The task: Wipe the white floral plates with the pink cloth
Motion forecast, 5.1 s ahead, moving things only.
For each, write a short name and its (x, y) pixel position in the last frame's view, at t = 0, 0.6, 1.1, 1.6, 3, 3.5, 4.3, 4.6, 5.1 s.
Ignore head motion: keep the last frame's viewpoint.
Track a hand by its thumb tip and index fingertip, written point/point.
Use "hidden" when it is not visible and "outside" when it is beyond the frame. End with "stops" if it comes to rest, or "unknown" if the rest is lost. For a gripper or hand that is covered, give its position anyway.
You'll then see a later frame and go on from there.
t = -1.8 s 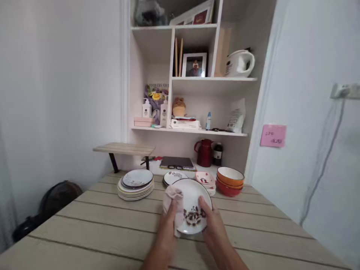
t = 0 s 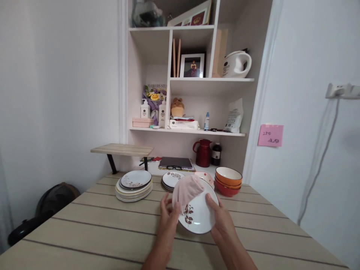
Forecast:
white floral plate: (196, 205) (191, 221) (190, 210) (198, 214) (193, 218) (190, 214) (185, 206) (185, 207) (175, 226)
pink cloth: (186, 192) (174, 210) (175, 196) (177, 211) (174, 213) (174, 221) (172, 221) (157, 211) (161, 200)
left hand: (176, 201)/(168, 194) (176, 206)/(172, 197) (176, 201)/(175, 200) (173, 203)/(162, 188) (176, 206)/(165, 193) (171, 200)/(167, 200) (170, 200)/(165, 198) (153, 198)/(146, 200) (160, 199)/(152, 197)
right hand: (206, 194)/(206, 189) (193, 204)/(192, 201) (201, 195)/(201, 190) (203, 197)/(201, 192) (200, 199)/(199, 193) (199, 198)/(197, 191) (196, 198)/(185, 196) (194, 202)/(186, 201) (183, 212)/(173, 215)

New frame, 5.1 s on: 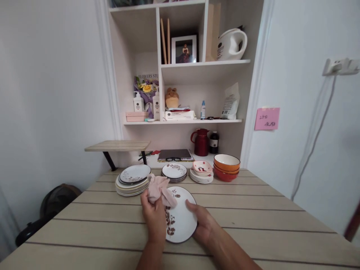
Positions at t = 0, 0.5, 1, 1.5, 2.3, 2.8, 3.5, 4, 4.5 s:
white floral plate: (177, 214) (188, 201) (185, 201) (180, 209) (185, 199) (186, 201) (187, 201) (183, 206) (180, 206)
pink cloth: (161, 191) (186, 202) (188, 213) (182, 207) (195, 209) (186, 202) (189, 204) (179, 199) (193, 209)
left hand: (159, 191)/(152, 190) (190, 214)/(188, 197) (184, 202)/(183, 195) (169, 201)/(175, 194) (190, 216)/(195, 207) (181, 206)/(184, 201) (183, 208)/(187, 202) (174, 201)/(176, 195) (187, 211)/(193, 203)
right hand: (183, 201)/(174, 204) (196, 192)/(189, 193) (193, 193)/(185, 195) (186, 197)/(178, 197) (196, 190)/(186, 193) (198, 188)/(186, 190) (197, 189)/(187, 191) (193, 191)/(185, 194) (190, 191)/(181, 196)

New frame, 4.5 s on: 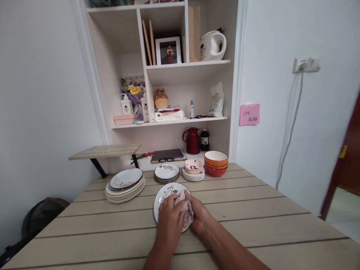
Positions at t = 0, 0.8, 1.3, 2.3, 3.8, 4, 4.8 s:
pink cloth: (185, 209) (171, 200) (185, 207) (168, 200) (172, 202) (174, 201) (176, 212)
left hand: (180, 211)/(186, 203) (169, 204)/(171, 194) (181, 213)/(187, 201) (166, 206)/(167, 195) (165, 210)/(171, 194) (168, 209)/(176, 197) (173, 208)/(176, 207)

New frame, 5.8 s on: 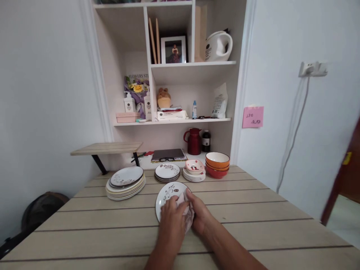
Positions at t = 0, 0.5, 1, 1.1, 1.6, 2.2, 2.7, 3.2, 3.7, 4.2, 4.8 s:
pink cloth: (187, 212) (173, 206) (172, 204) (167, 204) (174, 206) (168, 205) (169, 205) (171, 207) (168, 204) (170, 206) (176, 207)
left hand: (181, 216)/(189, 203) (173, 209)/(174, 203) (169, 207)/(172, 195) (167, 205)/(167, 198) (173, 211)/(176, 198) (169, 207)/(168, 202) (170, 209)/(170, 198) (171, 208)/(171, 204) (170, 208)/(170, 199) (169, 209)/(170, 203) (179, 210)/(184, 205)

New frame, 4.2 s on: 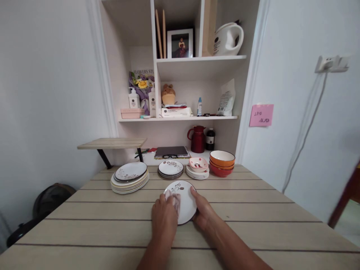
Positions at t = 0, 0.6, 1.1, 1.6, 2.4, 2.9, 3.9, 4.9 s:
white floral plate: (179, 202) (180, 202) (176, 211) (178, 204) (177, 205) (177, 211) (178, 204) (185, 200)
pink cloth: (174, 201) (180, 202) (177, 205) (182, 209) (178, 205) (179, 204) (186, 204) (186, 203)
left hand: (173, 204)/(174, 199) (182, 206)/(187, 201) (174, 201)/(179, 195) (176, 205)/(180, 199) (173, 205)/(176, 196) (174, 202)/(178, 190) (182, 216)/(182, 187) (178, 213)/(184, 192)
right hand: (189, 188)/(183, 192) (188, 187)/(181, 192) (184, 189)/(174, 195) (187, 187)/(178, 192) (186, 187)/(178, 192) (183, 189)/(175, 194) (187, 187)/(178, 191) (193, 183)/(182, 189)

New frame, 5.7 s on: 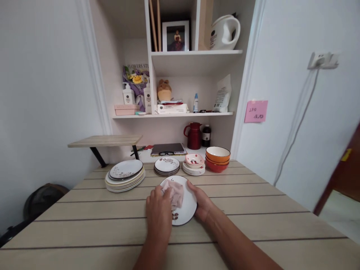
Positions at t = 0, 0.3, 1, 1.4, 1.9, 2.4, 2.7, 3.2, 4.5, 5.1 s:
pink cloth: (174, 194) (187, 200) (178, 197) (188, 203) (174, 198) (176, 198) (178, 199) (193, 211) (176, 195) (188, 204)
left hand: (167, 198)/(170, 190) (178, 206)/(185, 198) (172, 203)/(174, 192) (180, 209)/(185, 195) (168, 202)/(170, 194) (170, 202)/(172, 194) (170, 203)/(174, 195) (186, 207)/(193, 201) (168, 199)/(173, 191) (179, 207)/(186, 195)
right hand: (185, 181)/(175, 187) (187, 180)/(176, 187) (187, 179)/(177, 187) (187, 179)/(179, 189) (188, 179)/(179, 185) (188, 179)/(179, 185) (188, 179)/(180, 186) (184, 182)/(175, 194) (185, 180)/(175, 187) (184, 181)/(176, 189)

